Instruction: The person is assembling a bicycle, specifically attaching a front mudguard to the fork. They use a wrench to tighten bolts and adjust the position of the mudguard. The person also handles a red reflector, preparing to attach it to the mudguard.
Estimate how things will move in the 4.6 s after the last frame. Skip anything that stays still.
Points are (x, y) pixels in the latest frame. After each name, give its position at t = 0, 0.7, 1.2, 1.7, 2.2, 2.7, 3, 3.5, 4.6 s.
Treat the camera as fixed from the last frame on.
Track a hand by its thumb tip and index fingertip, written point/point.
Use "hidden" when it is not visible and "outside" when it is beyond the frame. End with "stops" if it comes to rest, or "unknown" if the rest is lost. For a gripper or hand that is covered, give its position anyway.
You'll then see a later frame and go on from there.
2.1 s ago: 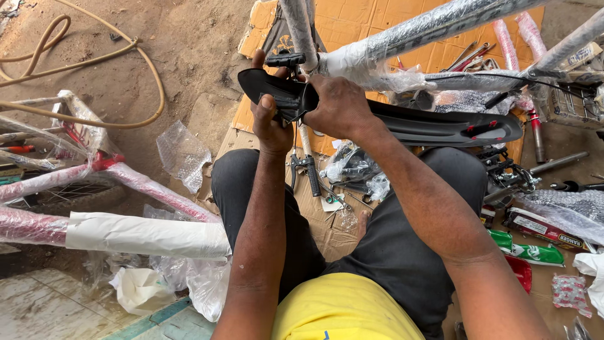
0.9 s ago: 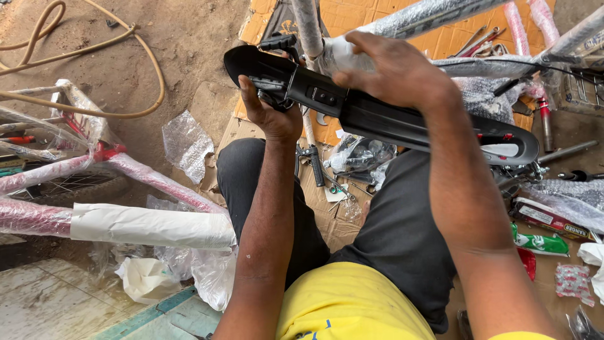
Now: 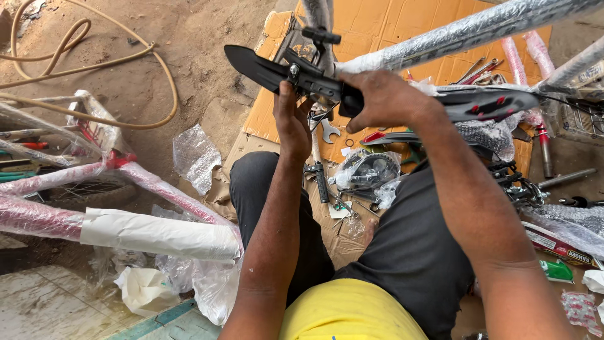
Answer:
black plastic front mudguard: (377, 96) (360, 81) (352, 86) (319, 56) (379, 70) (382, 56) (379, 58) (360, 53) (211, 26)
black brake caliper with cable: (307, 62) (263, 75) (256, 75) (236, 84) (250, 87) (272, 80) (264, 82) (254, 82) (200, 79)
left hand: (283, 89)/(295, 75) (289, 93)/(273, 86) (285, 88)/(271, 85) (260, 92)/(264, 85) (281, 97)/(281, 94) (298, 93)/(296, 87) (293, 94)/(292, 86) (284, 95)/(286, 87) (213, 67)/(214, 59)
right hand: (350, 134)/(341, 85) (356, 118)/(343, 59) (348, 117)/(343, 64) (336, 103)/(346, 63) (335, 102)/(342, 75) (354, 90)/(358, 91) (344, 90)/(346, 87) (339, 92)/(347, 62) (328, 117)/(325, 104)

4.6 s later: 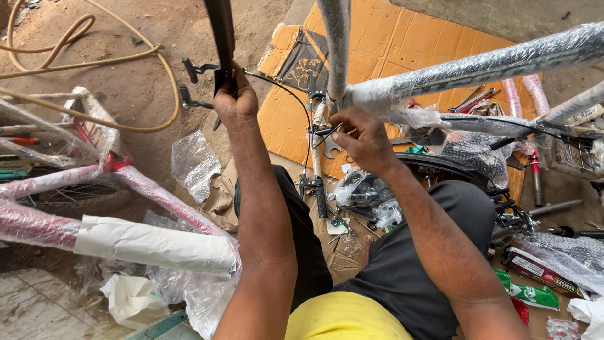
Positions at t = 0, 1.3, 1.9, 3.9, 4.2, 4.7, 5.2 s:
black plastic front mudguard: (222, 33) (234, 16) (251, 14) (276, 17) (377, 44) (372, 70) (370, 69)
black brake caliper with cable: (206, 85) (202, 57) (223, 45) (261, 21) (294, 43) (291, 72) (294, 68)
left hand: (220, 74)/(222, 66) (221, 57)/(221, 49) (240, 47)/(242, 38) (277, 25)/(285, 21) (317, 60)/(315, 54) (311, 82)/(303, 70) (309, 79)/(303, 67)
right hand: (335, 138)/(333, 124) (341, 114)/(340, 107) (352, 123)/(352, 115) unknown

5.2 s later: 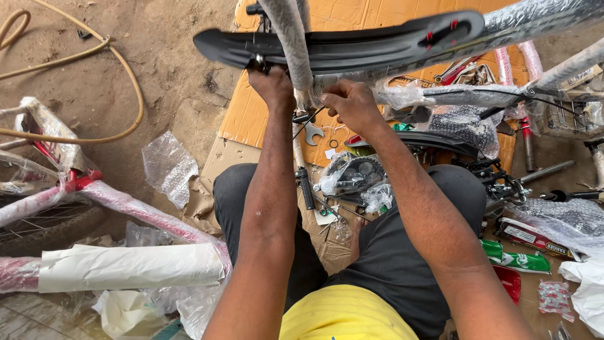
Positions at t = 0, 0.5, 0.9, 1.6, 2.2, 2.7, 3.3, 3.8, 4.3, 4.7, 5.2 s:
black plastic front mudguard: (344, 51) (333, 55) (352, 56) (389, 46) (359, 52) (371, 41) (348, 23) (360, 29) (373, 43) (371, 32) (354, 35)
black brake caliper with cable: (260, 59) (260, 55) (268, 61) (310, 66) (276, 49) (270, 60) (261, 65) (276, 62) (276, 60) (273, 58) (279, 57)
left hand: (279, 70)/(270, 56) (273, 69)/(263, 57) (287, 73)/(284, 65) (314, 77)/(312, 73) (302, 103)/(296, 101) (270, 22)/(276, 3) (263, 20)/(263, 11) (276, 17)/(277, 18) (267, 24)/(276, 16) (269, 32)/outside (275, 25)/(279, 12)
right hand: (325, 96)/(326, 95) (326, 113)/(328, 106) (318, 89)/(319, 86) (301, 112)/(301, 108) (272, 78)/(268, 51) (287, 103)/(287, 83) (321, 66)/(323, 67) (332, 70)/(335, 60) (337, 54)/(335, 61) (326, 59)/(322, 72) (326, 69)/(324, 66)

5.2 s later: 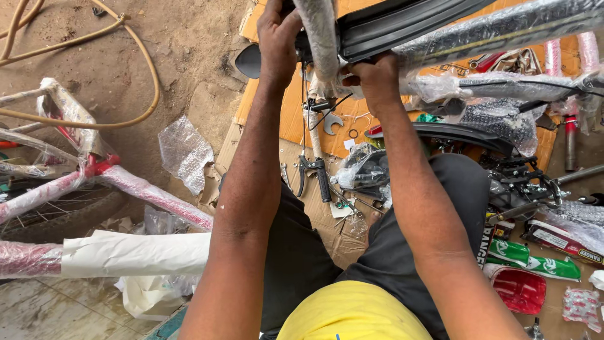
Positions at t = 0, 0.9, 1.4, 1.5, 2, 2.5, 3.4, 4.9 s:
black plastic front mudguard: (387, 25) (396, 24) (384, 15) (380, 13) (395, 14) (410, 24) (418, 36) (410, 41)
black brake caliper with cable: (302, 45) (311, 37) (302, 46) (302, 47) (296, 53) (296, 51) (297, 55) (299, 56)
left hand: (301, 12)/outside outside (311, 84)/(305, 77) (326, 86)/(313, 75) (324, 81)/(312, 78) (278, 73)/(287, 65) (318, 48)/(315, 28) (314, 60)/(306, 50)
right hand: (353, 60)/(350, 57) (345, 56)/(341, 44) (349, 50)/(340, 45) (349, 52)/(338, 50) (340, 62)/(331, 60) (344, 58)/(338, 62) (346, 63)/(341, 61) (312, 151)/(310, 149)

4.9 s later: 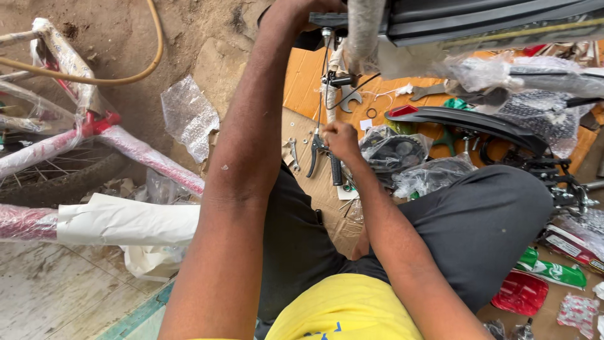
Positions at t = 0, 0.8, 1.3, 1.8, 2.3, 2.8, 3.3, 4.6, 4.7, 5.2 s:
black plastic front mudguard: (462, 17) (464, 11) (460, 4) (469, 11) (467, 12) (485, 13) (481, 12) (463, 22) (461, 18) (475, 40)
black brake caliper with cable: (327, 21) (342, 15) (350, 15) (350, 17) (350, 16) (342, 17) (332, 16) (324, 38) (324, 35) (327, 44)
left hand: (344, 27)/(336, 12) (360, 29)/outside (372, 23)/outside (369, 33)/outside (368, 28)/outside (363, 23)/outside (355, 22)/outside (346, 32)/(348, 11) (347, 33)/(348, 11) (355, 40)/(359, 11)
right hand: (326, 130)/(324, 127) (302, 141)/(303, 139) (298, 122)/(296, 119) (286, 131)/(288, 125) (294, 130)/(296, 127) (326, 158)/(339, 154) (333, 164)/(338, 163) (372, 126)/(367, 117) (375, 119)/(372, 111) (523, 50)/(529, 46)

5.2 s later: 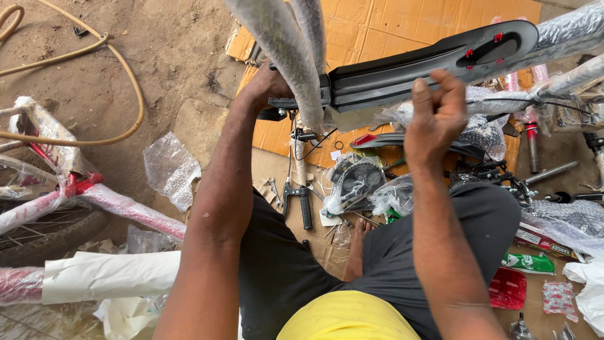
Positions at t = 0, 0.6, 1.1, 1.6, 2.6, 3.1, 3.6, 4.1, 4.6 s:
black plastic front mudguard: (396, 81) (392, 85) (396, 82) (392, 92) (389, 92) stops
right hand: (418, 83)/(424, 80) (401, 111)/(409, 96) (401, 119)/(413, 97) (400, 123)/(405, 109) (407, 123)/(425, 94) (406, 124)/(419, 99) (408, 126)/(428, 96) (405, 128)/(419, 101) (404, 130)/(416, 104)

